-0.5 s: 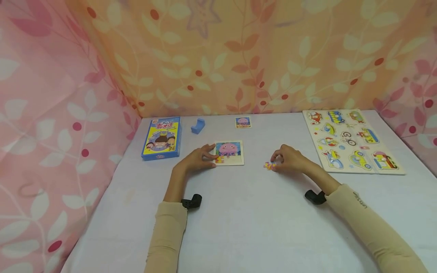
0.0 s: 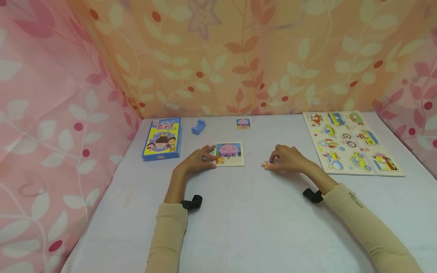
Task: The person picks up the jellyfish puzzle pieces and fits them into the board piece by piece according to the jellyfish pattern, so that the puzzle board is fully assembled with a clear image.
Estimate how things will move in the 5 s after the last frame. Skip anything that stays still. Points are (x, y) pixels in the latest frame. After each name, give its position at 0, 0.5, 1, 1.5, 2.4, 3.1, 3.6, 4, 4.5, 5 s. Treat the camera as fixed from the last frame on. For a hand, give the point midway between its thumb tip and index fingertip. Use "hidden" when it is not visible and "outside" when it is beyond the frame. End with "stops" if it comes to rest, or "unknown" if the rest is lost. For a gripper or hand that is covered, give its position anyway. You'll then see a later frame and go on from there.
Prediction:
orange and pink jellyfish puzzle piece: (266, 165) (238, 156) (226, 159) (227, 160) stops
blue and yellow jellyfish puzzle piece: (286, 165) (286, 165) (286, 165) (286, 165) (286, 165) (286, 165) (286, 166) (265, 161) (241, 159) (238, 160)
right hand: (270, 167) (240, 156) (229, 160) (226, 160) (256, 149) (289, 169) (290, 170) (268, 163) (244, 162) (236, 161)

